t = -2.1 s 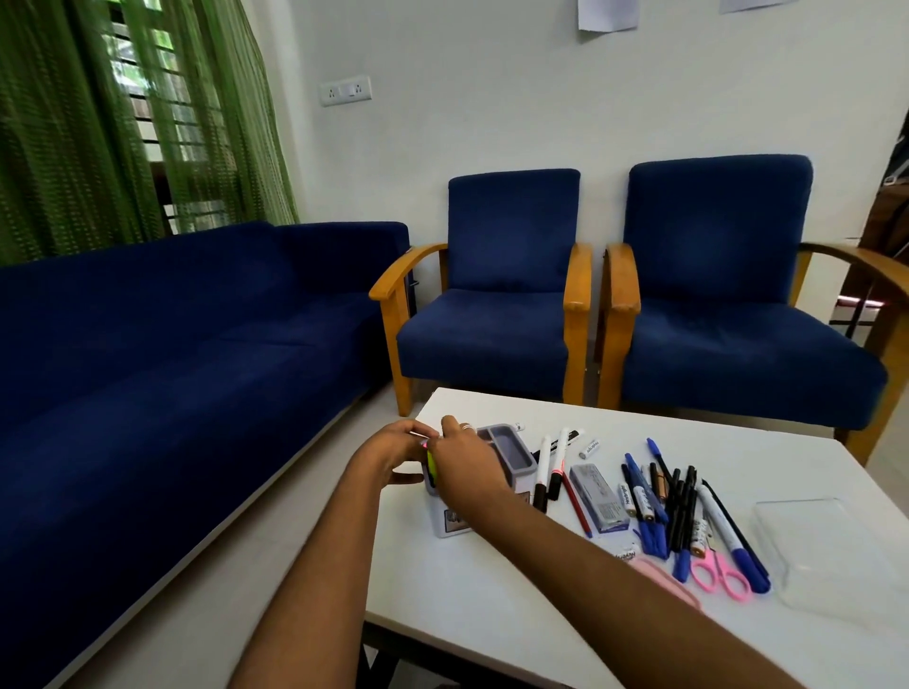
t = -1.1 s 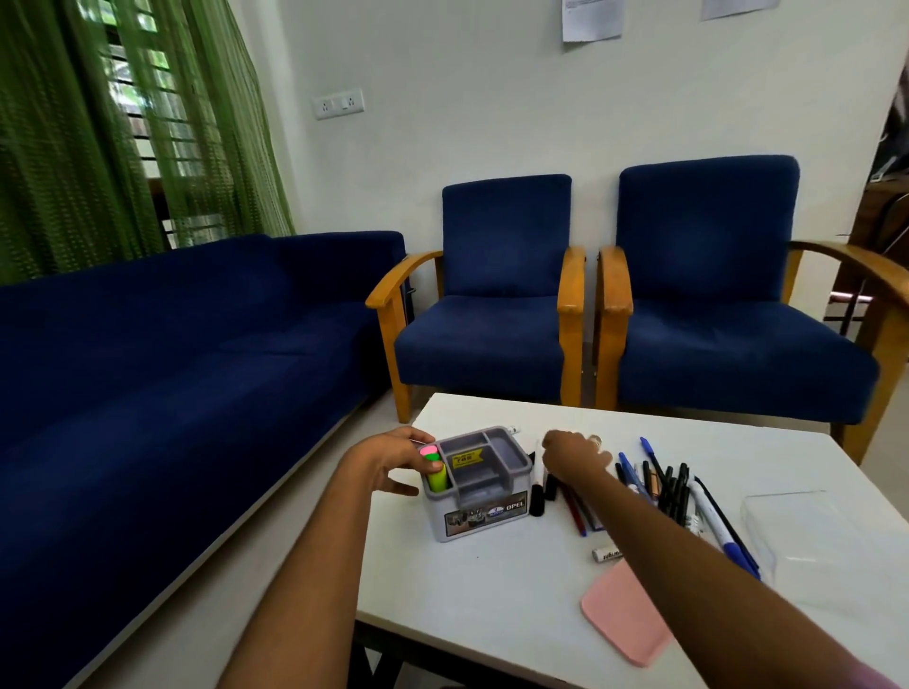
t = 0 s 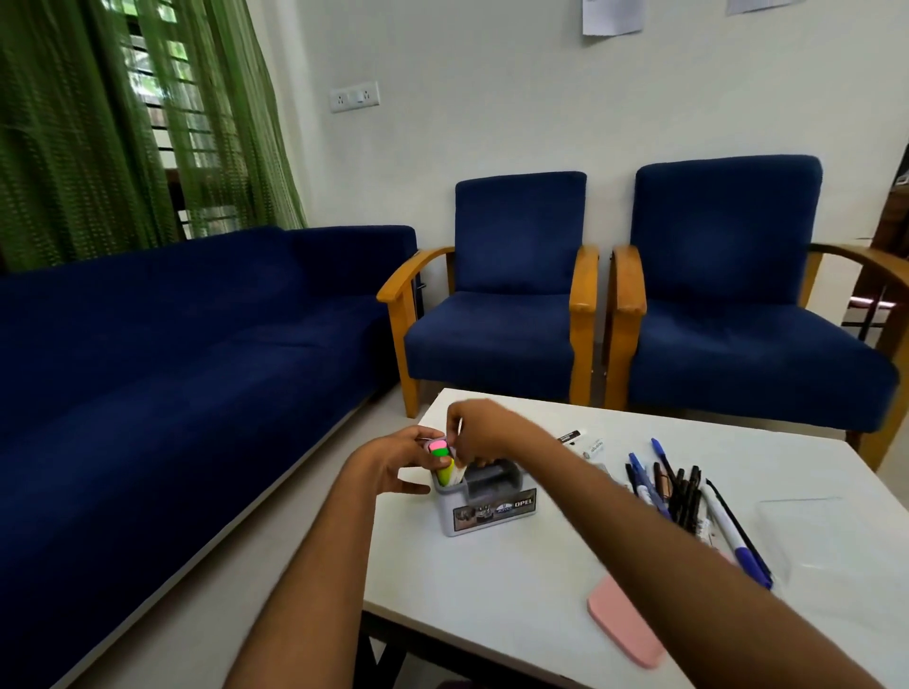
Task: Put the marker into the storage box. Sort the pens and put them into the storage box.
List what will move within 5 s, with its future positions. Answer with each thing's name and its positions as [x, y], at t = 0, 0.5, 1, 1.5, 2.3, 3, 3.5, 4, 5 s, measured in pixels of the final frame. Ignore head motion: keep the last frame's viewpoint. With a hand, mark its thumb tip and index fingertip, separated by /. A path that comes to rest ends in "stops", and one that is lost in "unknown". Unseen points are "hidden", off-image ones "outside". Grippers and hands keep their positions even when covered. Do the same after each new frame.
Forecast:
handful of batteries: hidden hidden hidden hidden [600, 527] [616, 543] [626, 529] [702, 469] hidden
left hand: [442, 472]/[444, 442] [441, 423]/[440, 414] [490, 428]/[490, 444] [505, 413]/[503, 433] [601, 399]/[587, 419] [602, 422]/[590, 422] [603, 434]/[586, 428] [689, 439]/[682, 446] [635, 507]/[627, 482]
right hand: [455, 457]/[451, 433] [501, 375]/[508, 380] [506, 430]/[491, 415] [548, 388]/[542, 394] [609, 535]/[589, 524] [617, 554]/[597, 532] [619, 524]/[600, 515] [692, 425]/[679, 442] [689, 512]/[697, 493]

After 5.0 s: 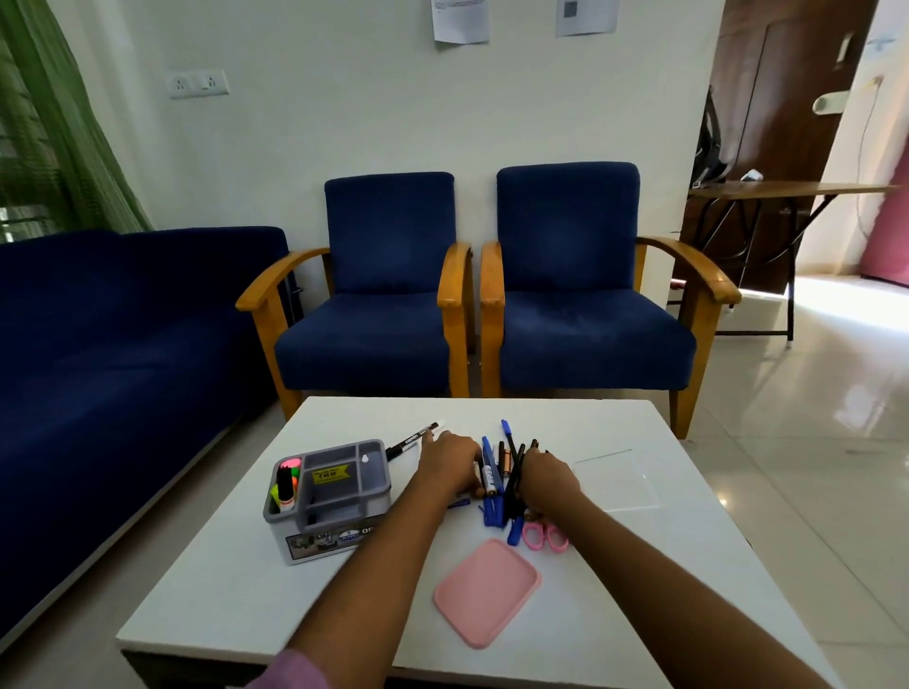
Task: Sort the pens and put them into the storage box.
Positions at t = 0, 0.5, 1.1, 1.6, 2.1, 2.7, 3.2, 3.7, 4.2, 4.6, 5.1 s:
handful of batteries: hidden hidden hidden [544, 451] [522, 453] [656, 428] [646, 447] [639, 481] [631, 501] stops
left hand: [479, 486]/[474, 465] [492, 491]/[488, 459] [491, 498]/[470, 470] [505, 462]/[497, 431] [530, 458]/[522, 426] [657, 526]/[616, 437] [674, 484]/[573, 409] [651, 496]/[594, 445] [662, 501]/[591, 431] [635, 516]/[587, 425] [475, 448]/[487, 420]
right hand: [522, 482]/[530, 464] [522, 482]/[529, 478] [523, 481]/[529, 473] [542, 439]/[529, 431] [523, 422]/[501, 428] [649, 395]/[653, 397] [620, 427]/[622, 429] [607, 460]/[618, 445] [593, 472]/[604, 441] [609, 410]/[609, 411] [517, 449]/[511, 431]

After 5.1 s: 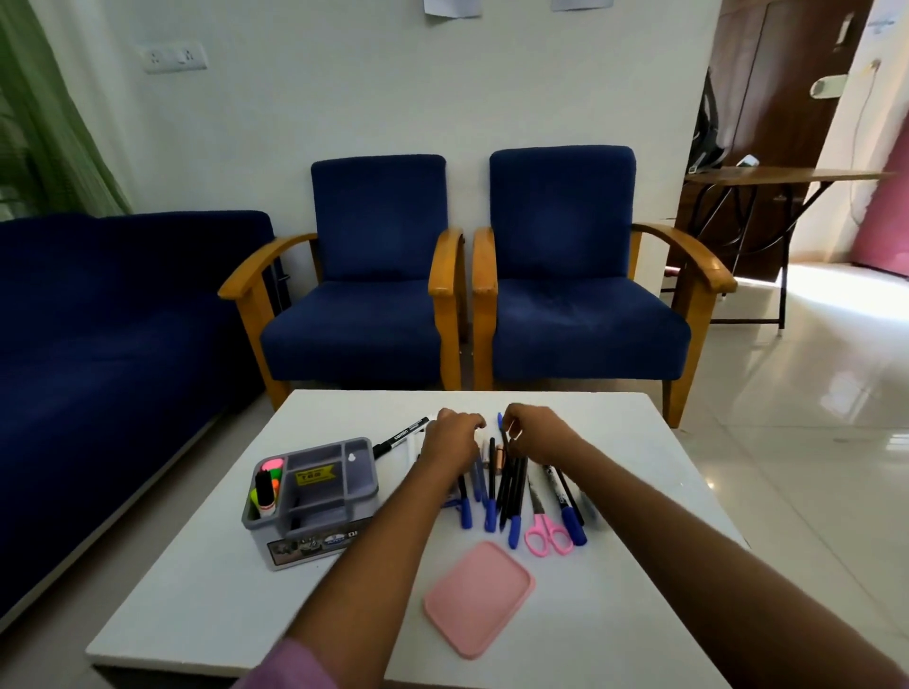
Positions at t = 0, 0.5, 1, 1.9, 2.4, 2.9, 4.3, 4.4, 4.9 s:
copper and black battery: [498, 459] [509, 441] [522, 421] [630, 479] hidden hidden hidden hidden hidden
bunch of blue and black pens: [511, 487] [511, 487] [511, 487] [511, 487] [511, 487] [511, 487] [511, 487] [511, 487] [516, 414]
left hand: [466, 445]/[479, 415] [492, 464]/[488, 426] [516, 426]/[495, 364] [616, 515]/[584, 435] [536, 449]/[539, 435] [461, 431]/[467, 433] [506, 432]/[483, 429] [503, 431]/[485, 428] [515, 418]/[510, 418]
right hand: [510, 446]/[504, 427] [486, 456]/[490, 425] [506, 403]/[499, 403] [604, 459]/[611, 422] [581, 434]/[595, 417] [549, 448]/[549, 425] [537, 426]/[529, 424] [534, 424]/[528, 421] [516, 399]/[519, 398]

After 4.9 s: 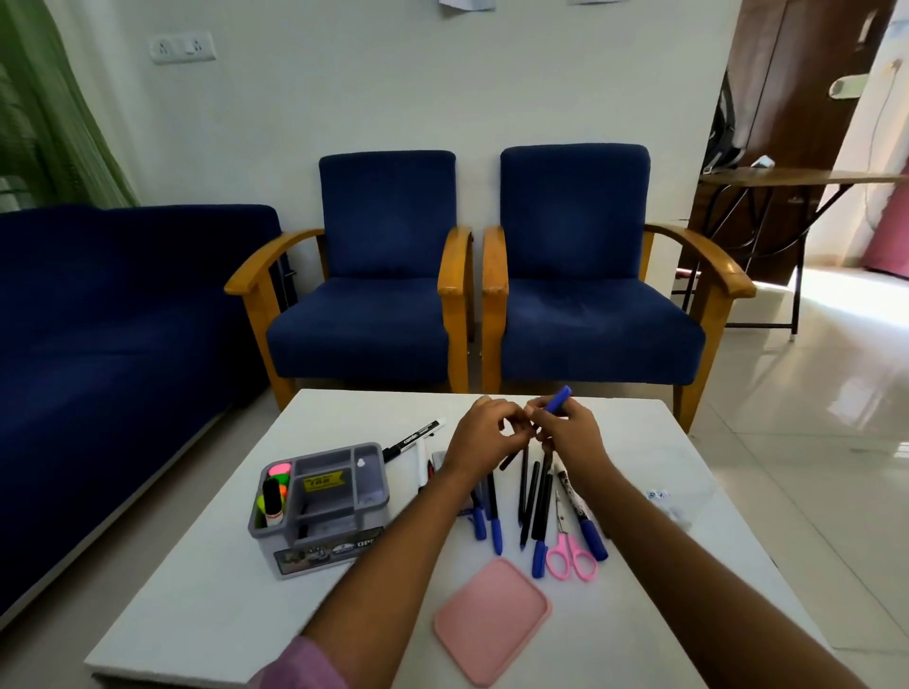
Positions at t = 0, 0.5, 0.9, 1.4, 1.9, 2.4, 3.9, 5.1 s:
bunch of blue and black pens: [538, 425] [489, 501] [492, 512] [544, 430] [566, 450] [573, 452] [586, 477] [551, 457]
black pen with blue cap: [477, 516] [477, 516] [477, 516] [468, 523] [469, 535] [491, 469] hidden hidden
left hand: [531, 425]/[526, 425] [463, 410]/[469, 411] [463, 464]/[471, 457] [472, 483]/[487, 476] [477, 506]/[485, 499] [497, 455]/[503, 440] [509, 469]/[507, 472] [514, 436]/[513, 432]
right hand: [532, 406]/[535, 405] [499, 517]/[465, 504] [519, 558]/[486, 541] [545, 411]/[544, 407] [568, 413]/[558, 410] [546, 432]/[546, 412] [540, 455]/[549, 469] [525, 444]/[522, 442]

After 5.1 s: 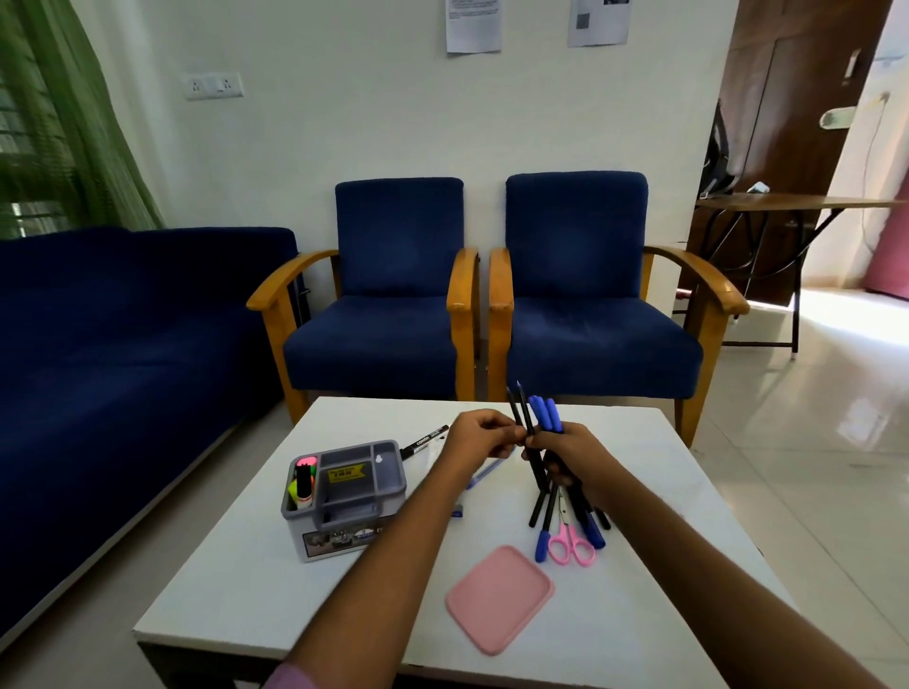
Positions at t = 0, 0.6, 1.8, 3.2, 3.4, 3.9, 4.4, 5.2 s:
bunch of blue and black pens: [551, 443] [592, 437] [583, 442] [593, 434] [581, 442] [576, 412] [561, 429] [535, 439]
black pen with blue cap: [547, 523] [547, 525] [543, 414] hidden hidden hidden hidden hidden
translucent blue pen: [486, 472] [486, 472] [486, 472] hidden [535, 418] [548, 430] hidden hidden
translucent blue capped pen: [476, 455] [476, 455] [476, 455] [476, 455] [476, 455] [507, 423] [536, 395] [506, 426]
left hand: [518, 432]/[518, 430] [556, 533]/[529, 524] [546, 405]/[531, 395] [508, 473]/[509, 456] [532, 441]/[523, 422] [482, 443]/[474, 423] [532, 431]/[521, 415] [510, 439]/[510, 443]
right hand: [529, 439]/[526, 439] [572, 421]/[564, 428] [548, 420]/[551, 441] [564, 410]/[575, 412] [546, 419]/[563, 424] [555, 395]/[559, 405] [539, 419]/[545, 417] [516, 436]/[517, 431]

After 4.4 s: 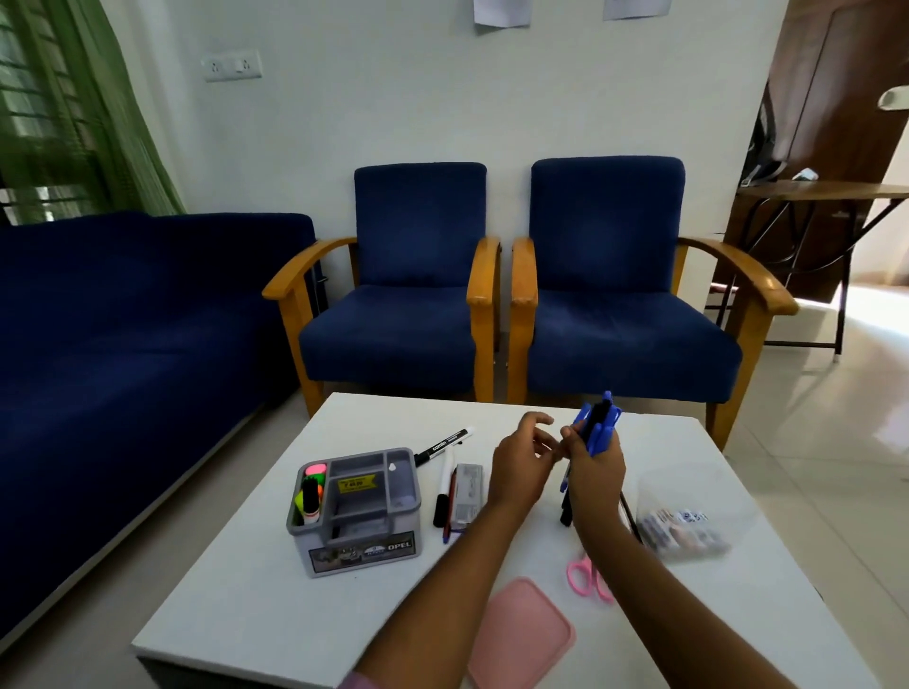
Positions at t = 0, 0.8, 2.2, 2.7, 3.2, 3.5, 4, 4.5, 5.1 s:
bunch of blue and black pens: [591, 443] [562, 454] [667, 421] [607, 437] [530, 459] [558, 437] [552, 449] [556, 451] [552, 460]
translucent blue capped pen: [577, 425] [542, 441] hidden hidden hidden hidden hidden hidden hidden
thin black pencil: [629, 517] [629, 517] hidden [569, 460] hidden hidden hidden hidden hidden
red pencil: [449, 506] [449, 506] [449, 506] [449, 506] [459, 497] [465, 492] [475, 484] [535, 475] hidden
left hand: [558, 444]/[547, 424] [534, 453]/[534, 457] [626, 481]/[618, 471] [570, 441]/[569, 430] [473, 485]/[471, 476] [473, 488]/[475, 480] [458, 488]/[456, 477] [484, 461]/[493, 452] [489, 457]/[500, 454]
right hand: [567, 431]/[573, 428] [541, 449]/[542, 444] [653, 394]/[659, 391] [566, 419]/[584, 427] [502, 453]/[514, 446] [534, 426]/[545, 425] [524, 442]/[534, 443] [526, 434]/[536, 445] [528, 466]/[533, 458]

